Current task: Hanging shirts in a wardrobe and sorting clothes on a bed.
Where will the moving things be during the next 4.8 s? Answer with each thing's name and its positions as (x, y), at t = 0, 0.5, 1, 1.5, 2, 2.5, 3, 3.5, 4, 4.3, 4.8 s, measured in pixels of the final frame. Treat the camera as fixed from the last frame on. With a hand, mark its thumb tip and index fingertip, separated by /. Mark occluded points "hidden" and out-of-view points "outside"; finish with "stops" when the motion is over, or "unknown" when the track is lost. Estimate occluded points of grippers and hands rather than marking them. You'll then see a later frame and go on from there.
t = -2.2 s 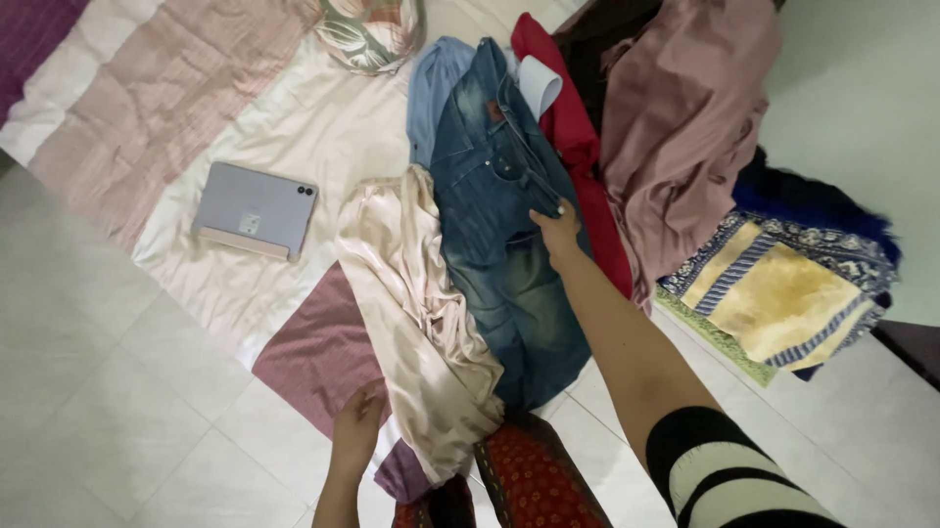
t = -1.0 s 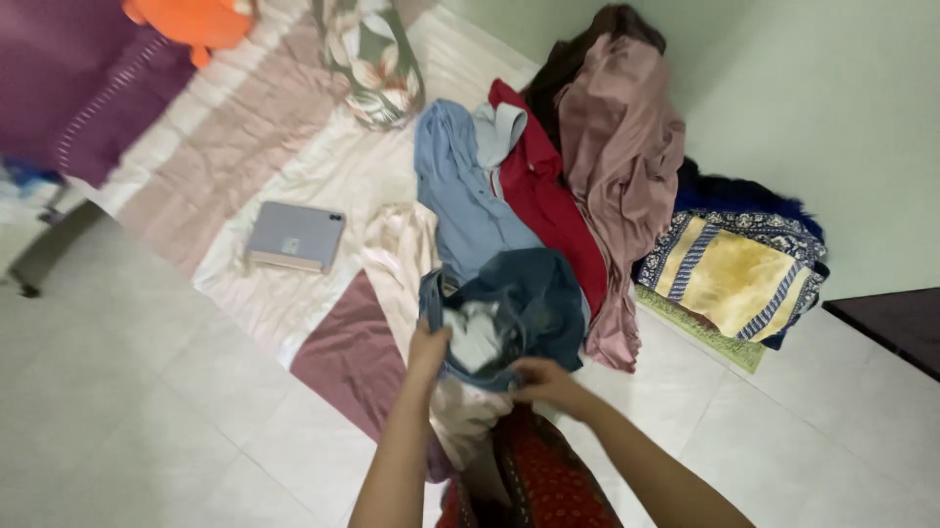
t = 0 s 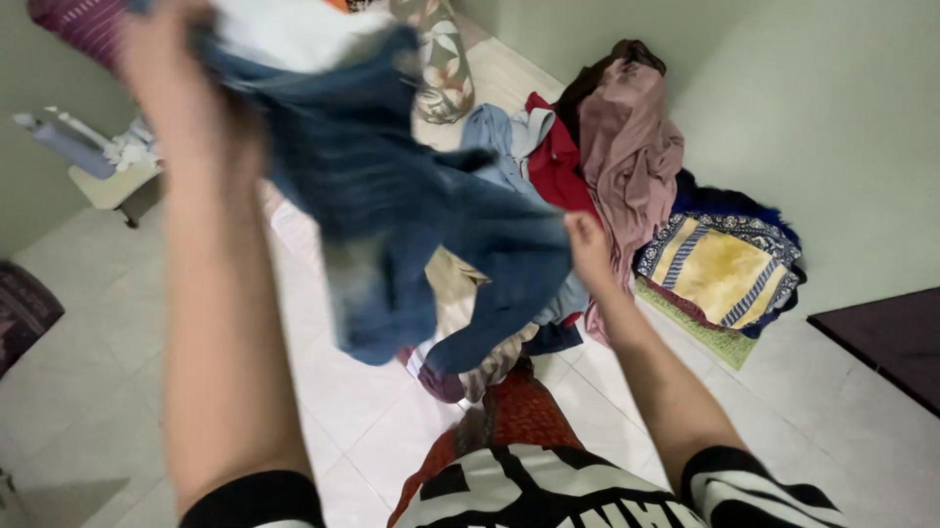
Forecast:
blue denim jeans: (382, 183) (361, 267) (366, 266) (385, 272) (422, 274) (445, 270) (450, 275) (443, 320) (431, 303) (448, 299) (422, 267)
left hand: (180, 13)/(179, 28) (214, 99)/(217, 100) (207, 139)/(216, 116) (191, 209)/(172, 227) (245, 274)/(252, 279) (318, 259)/(314, 247) (293, 280)/(296, 277) (396, 228)/(394, 212) (379, 210)/(376, 198) (405, 217)/(402, 212) (441, 244)/(438, 243)
right hand: (566, 220)/(563, 223) (488, 217)/(471, 223) (415, 281)/(404, 290) (489, 185)/(482, 182) (529, 175)/(536, 167) (523, 156)/(519, 163) (547, 169)/(548, 162) (450, 307)/(448, 259) (550, 312)/(543, 298) (589, 288)/(582, 281) (587, 236)/(582, 235)

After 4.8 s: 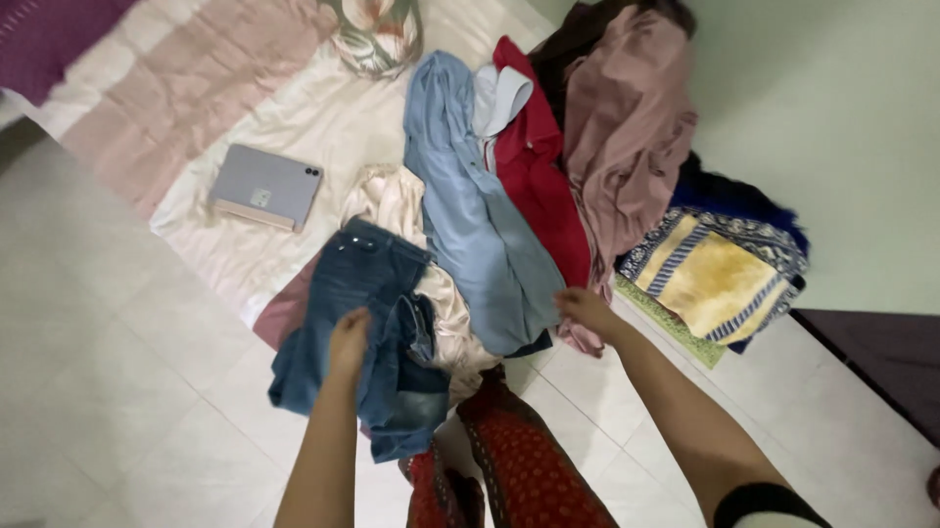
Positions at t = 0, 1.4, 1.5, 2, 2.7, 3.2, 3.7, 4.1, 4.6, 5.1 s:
red garment: (539, 173) (539, 209) (553, 230) (649, 335) (745, 511) outside outside outside outside (900, 501)
left hand: (366, 319)/(364, 311) (432, 304)/(435, 300) (440, 313)/(443, 307) (477, 362)/(482, 350) (661, 440)/(705, 420) unknown
right hand: (558, 305)/(553, 296) (576, 225)/(572, 227) (599, 242)/(593, 243) (826, 395)/(809, 366) outside outside outside outside outside outside

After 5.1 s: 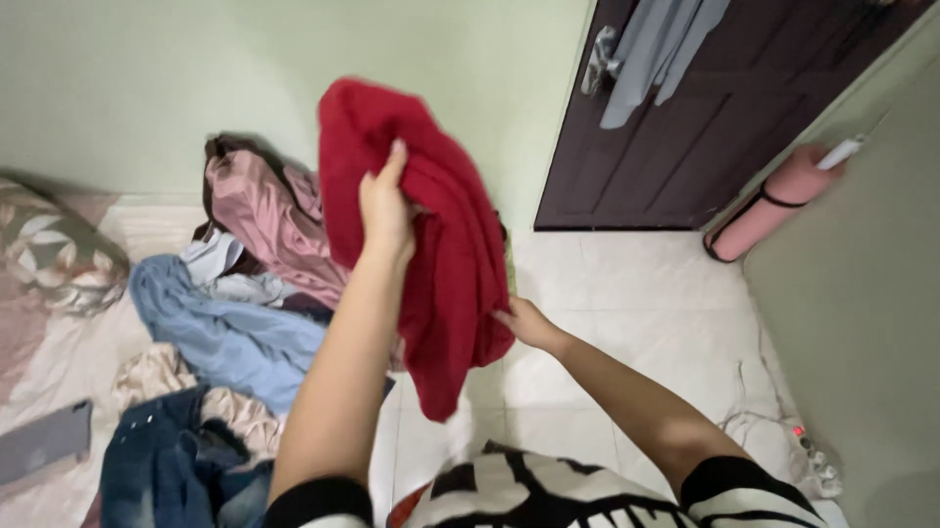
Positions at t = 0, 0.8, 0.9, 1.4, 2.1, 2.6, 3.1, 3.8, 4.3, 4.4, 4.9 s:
red garment: (438, 242) (480, 272) (483, 281) (493, 259) (437, 318) (423, 311) (437, 330) (459, 316) (443, 342) (448, 344) (469, 310)
left hand: (397, 146)/(410, 152) (469, 277)/(448, 232) (471, 269)/(460, 243) (419, 222)/(421, 225) (412, 200)/(432, 201) (324, 217)/(340, 211) (432, 295)/(375, 228) (451, 220)/(465, 227) (431, 273)/(430, 286) (425, 262)/(444, 284) (460, 260)/(466, 251)
right hand: (491, 320)/(485, 298) (475, 172)/(468, 192) (482, 165)/(476, 184) (587, 150)/(581, 172) (459, 297)/(446, 289) (473, 304)/(493, 281) (452, 291)/(439, 278) (469, 306)/(468, 270) (455, 272)/(443, 267) (437, 283)/(429, 280) (485, 275)/(489, 216)

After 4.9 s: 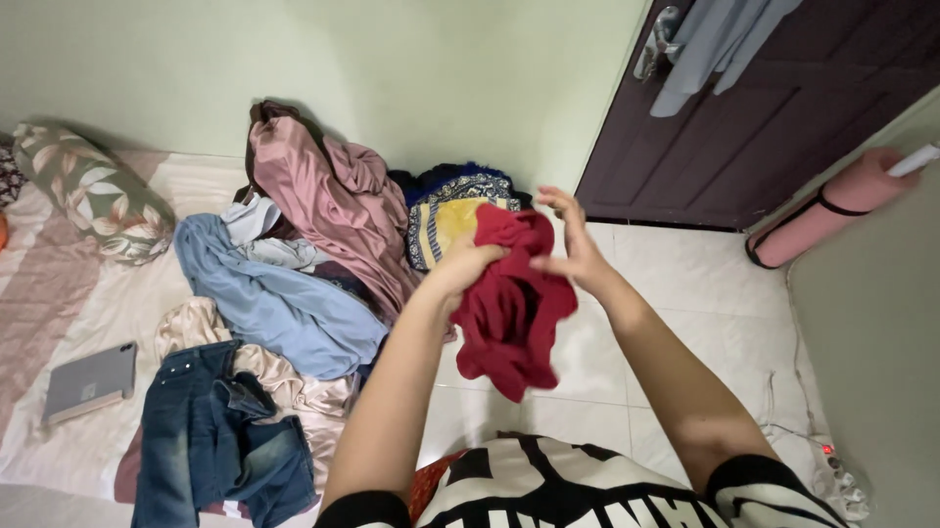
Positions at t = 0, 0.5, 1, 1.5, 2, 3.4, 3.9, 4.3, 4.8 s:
red garment: (511, 301) (509, 303) (520, 288) (523, 286) (505, 297) (516, 331) (495, 340) (508, 325) (510, 317)
left hand: (507, 249)/(513, 239) (501, 309)/(470, 270) (486, 226)/(489, 224) (533, 227)/(539, 216) (513, 233)/(521, 226) (533, 228)/(529, 234) (531, 239)/(531, 249) (510, 229)/(510, 239) (497, 235)/(493, 241)
right hand: (532, 267)/(541, 206) (548, 229)/(532, 226) (531, 269)/(563, 176) (558, 288)/(564, 275) (506, 265)/(499, 246) (544, 265)/(554, 261) (517, 279)/(517, 278) (519, 274)/(522, 278) (548, 269)/(560, 274)

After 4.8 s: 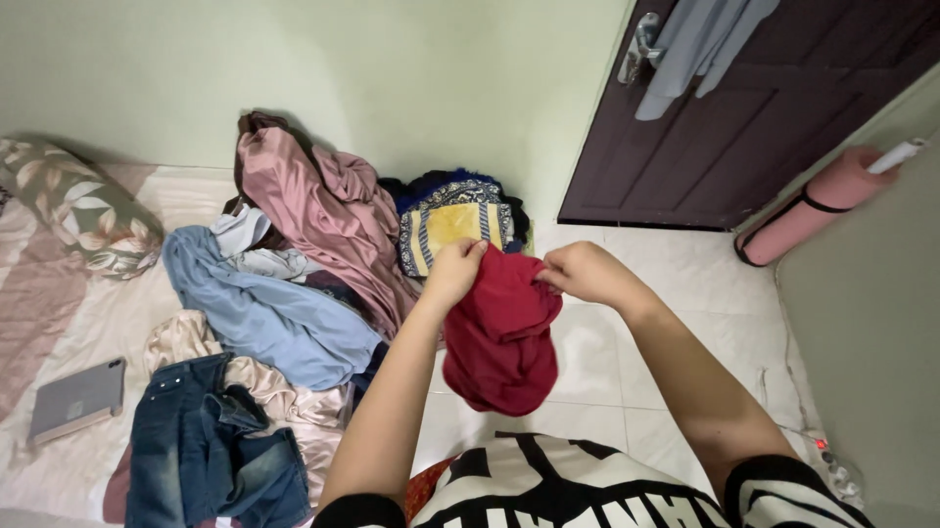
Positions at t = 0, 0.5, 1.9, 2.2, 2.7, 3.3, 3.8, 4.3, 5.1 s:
red garment: (499, 326) (508, 331) (505, 332) (480, 313) (402, 334) (362, 344) (357, 320) (375, 324) (366, 323)
left hand: (485, 244)/(482, 250) (516, 265)/(502, 235) (493, 288)/(486, 293) (445, 268)/(441, 270) (399, 249)/(400, 236) (340, 258)/(343, 247) (320, 259)/(317, 248) (363, 275)/(359, 270) (333, 244)/(348, 236)
right hand: (535, 277)/(547, 281) (542, 221)/(546, 237) (523, 221)/(514, 222) (501, 224)/(493, 227) (421, 258)/(429, 247) (371, 292)/(376, 276) (384, 246)/(388, 251) (379, 234)/(377, 246) (375, 267)/(384, 251)

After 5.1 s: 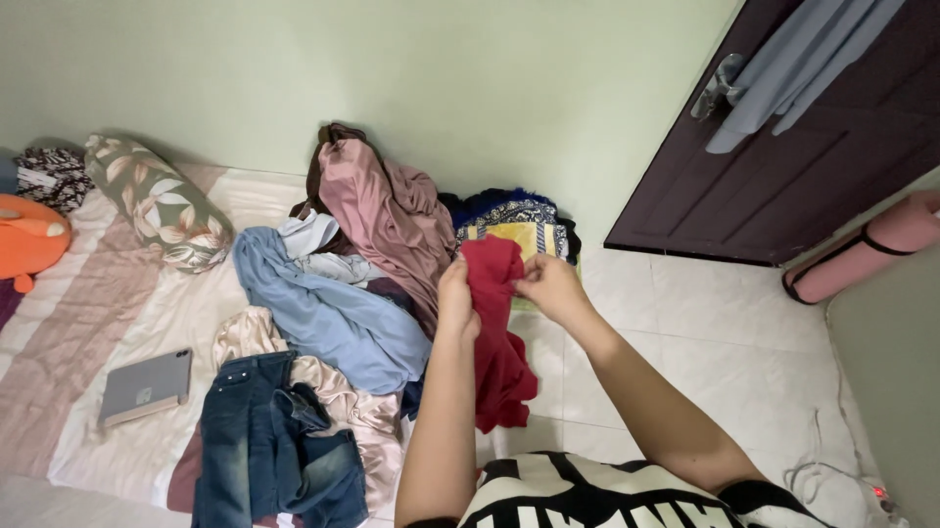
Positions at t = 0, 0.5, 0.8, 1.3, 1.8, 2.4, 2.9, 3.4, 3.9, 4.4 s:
red garment: (496, 337) (500, 335) (519, 340) (523, 341) (509, 341) (520, 340) (541, 332) (535, 340) (531, 335) (534, 330)
left hand: (465, 258)/(479, 251) (489, 258)/(483, 266) (516, 281)/(498, 269) (490, 263)/(503, 257) (508, 256)/(512, 261) (515, 270)/(507, 265) (530, 257)/(529, 261) (567, 255)/(563, 249) (523, 279)/(530, 262) (535, 278)/(549, 258)
right hand: (514, 283)/(522, 268) (537, 256)/(529, 255) (548, 238)/(542, 244) (542, 269)/(533, 237) (549, 278)/(547, 270) (550, 248)/(546, 250) (567, 248)/(563, 254) (578, 259)/(573, 250) (580, 267)/(572, 265) (571, 259)/(577, 242)

